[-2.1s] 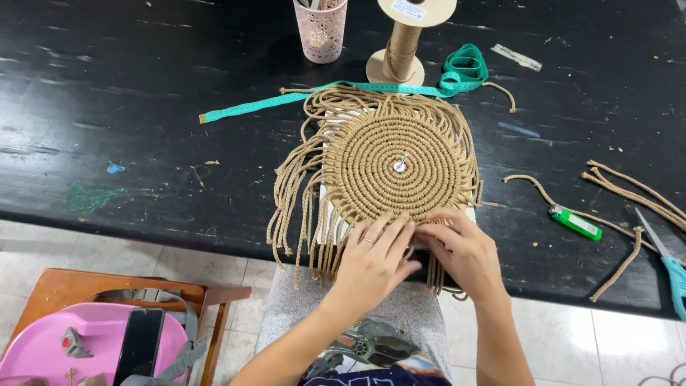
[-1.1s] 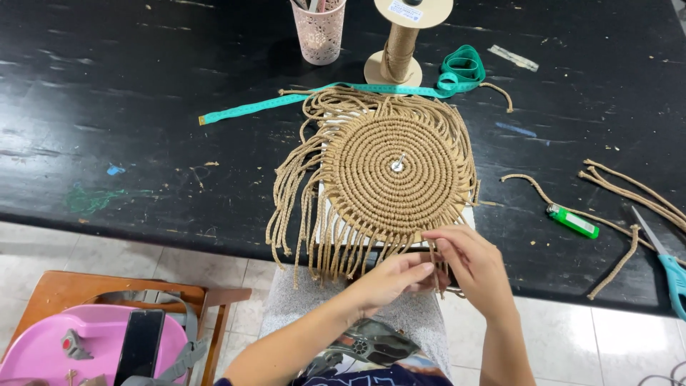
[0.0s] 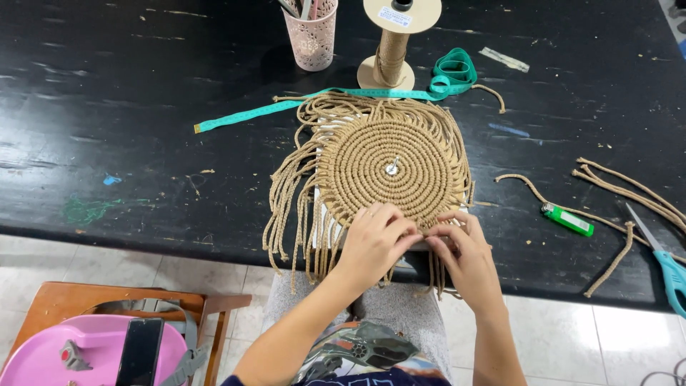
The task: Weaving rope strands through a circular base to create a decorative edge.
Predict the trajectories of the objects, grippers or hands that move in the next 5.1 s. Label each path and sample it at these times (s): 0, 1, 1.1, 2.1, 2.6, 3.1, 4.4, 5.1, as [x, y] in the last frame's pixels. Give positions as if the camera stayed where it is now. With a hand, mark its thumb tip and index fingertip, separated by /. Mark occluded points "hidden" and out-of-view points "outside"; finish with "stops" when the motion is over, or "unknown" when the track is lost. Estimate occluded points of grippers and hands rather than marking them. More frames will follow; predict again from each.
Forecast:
left hand: [418, 235]/[412, 230] [409, 234]/[409, 237] [407, 234]/[408, 237] [420, 249]/[418, 244] [422, 229]/[415, 223] [418, 233]/[414, 231] [418, 239]/[412, 236] [413, 238]/[408, 241]

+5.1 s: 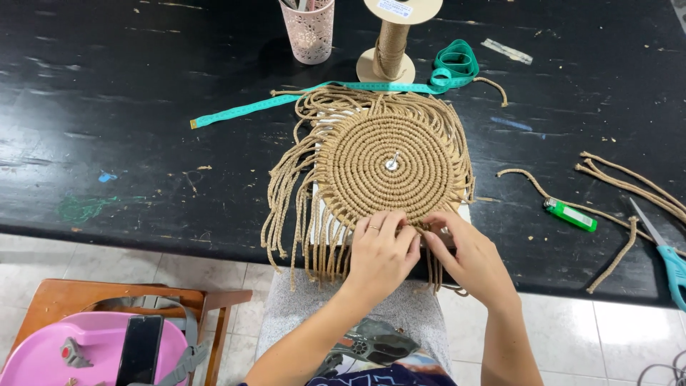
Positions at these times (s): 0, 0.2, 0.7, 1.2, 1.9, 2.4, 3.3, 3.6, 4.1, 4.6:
left hand: [414, 234]/[409, 237] [409, 234]/[402, 240] [410, 247]/[403, 250] [418, 251]/[409, 256] [404, 273]/[395, 214] [328, 262]/[311, 226] [383, 255]/[373, 208] [365, 280]/[370, 263] [388, 271]/[387, 274] [382, 234]/[388, 233]
right hand: [424, 235]/[422, 222] [429, 235]/[431, 226] [417, 225]/[421, 222] [422, 229]/[419, 232] [427, 233]/[425, 204] [415, 222]/[427, 172] [389, 269]/[401, 267] [388, 265]/[394, 266] [396, 270]/[386, 250] [398, 247]/[401, 235]

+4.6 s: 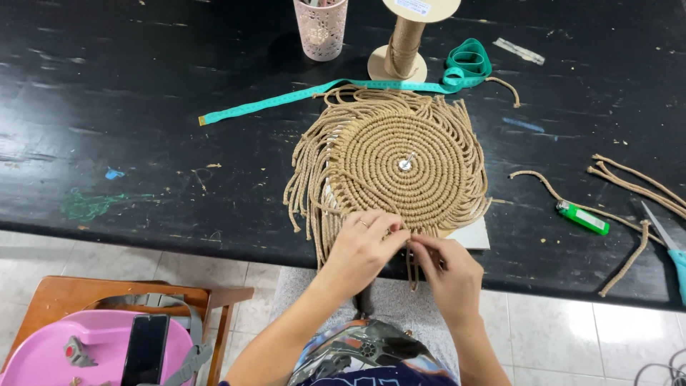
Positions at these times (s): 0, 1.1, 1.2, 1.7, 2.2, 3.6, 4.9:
left hand: [397, 235]/[402, 233] [384, 236]/[383, 237] [379, 234]/[389, 232] [381, 237]/[384, 238] [363, 280]/[364, 287] [396, 255]/[388, 256] [380, 234]/[385, 240]
right hand: [412, 248]/[415, 236] [420, 255]/[426, 237] [412, 255]/[416, 237] [406, 233]/[403, 229] [400, 229]/[407, 230] [408, 246]/[407, 242] [400, 234]/[401, 232]

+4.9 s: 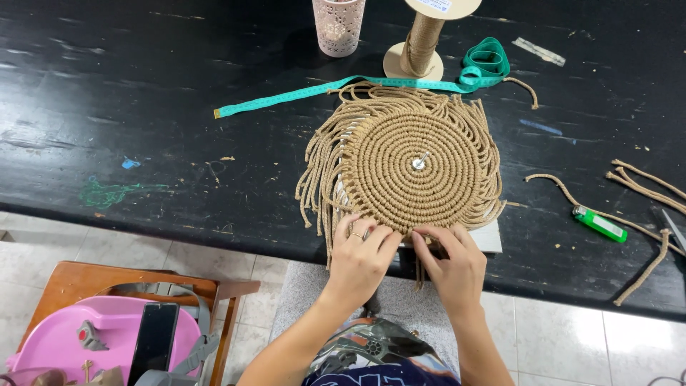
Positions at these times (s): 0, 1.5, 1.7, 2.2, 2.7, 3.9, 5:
left hand: [393, 231]/[397, 238] [414, 283]/[410, 249] [417, 276]/[434, 268] [425, 237]/[412, 224] [419, 227]/[419, 227] [398, 231]/[407, 229] [400, 242]/[408, 242]
right hand: [412, 233]/[413, 231] [416, 265]/[420, 265] [435, 252]/[431, 236] [434, 233]/[435, 229] [432, 244]/[434, 232] [426, 253]/[429, 229] [430, 236]/[423, 232]

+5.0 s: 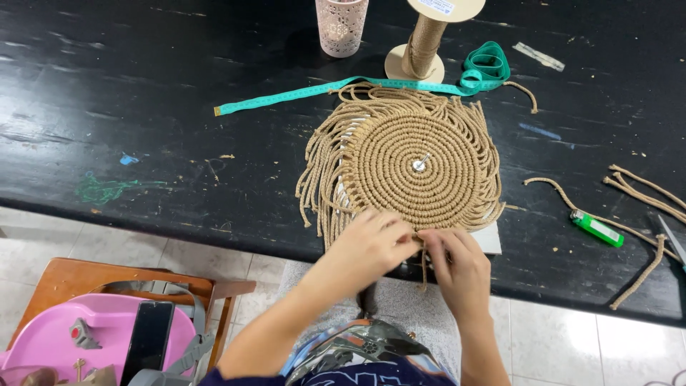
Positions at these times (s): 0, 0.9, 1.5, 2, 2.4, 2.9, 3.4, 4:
left hand: [400, 244]/[408, 244] [424, 231]/[422, 229] [415, 255]/[405, 256] [407, 234]/[407, 240] [404, 239]/[399, 248] [407, 256]/[400, 259] [421, 295]/[415, 291] [421, 292]/[411, 251]
right hand: [429, 238]/[422, 234] [430, 246]/[432, 240] [428, 248]/[423, 245] [437, 249]/[436, 234] [426, 238]/[428, 233] [421, 241]/[418, 232] [419, 279]/[437, 273] [421, 271]/[423, 272]

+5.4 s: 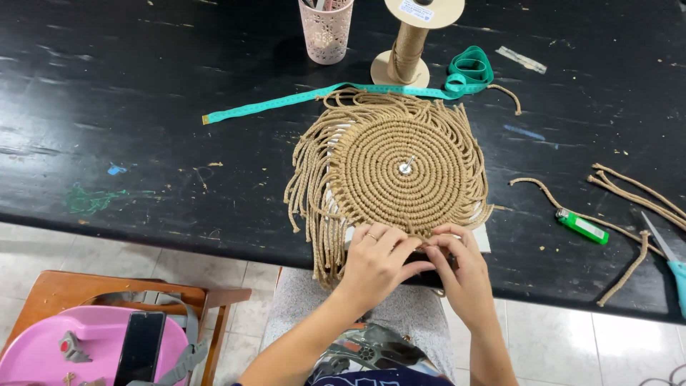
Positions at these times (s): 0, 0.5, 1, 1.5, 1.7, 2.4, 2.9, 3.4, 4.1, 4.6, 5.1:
left hand: [436, 264]/[416, 242] [422, 250]/[411, 251] [392, 239]/[406, 235] [408, 277]/[392, 273] [385, 276]/[403, 274] [426, 241]/[421, 233] [417, 232]/[415, 231] [413, 240]/[408, 246] [403, 239]/[404, 243] [404, 259]/[402, 260] [417, 265]/[415, 231]
right hand: [432, 248]/[426, 245] [431, 246]/[424, 238] [433, 246]/[428, 240] [421, 238]/[424, 233] [419, 236]/[423, 235] [431, 242]/[430, 236] [425, 248]/[424, 243] [425, 247]/[420, 244] [433, 247]/[433, 236] [420, 236]/[425, 234] [420, 245]/[419, 237]

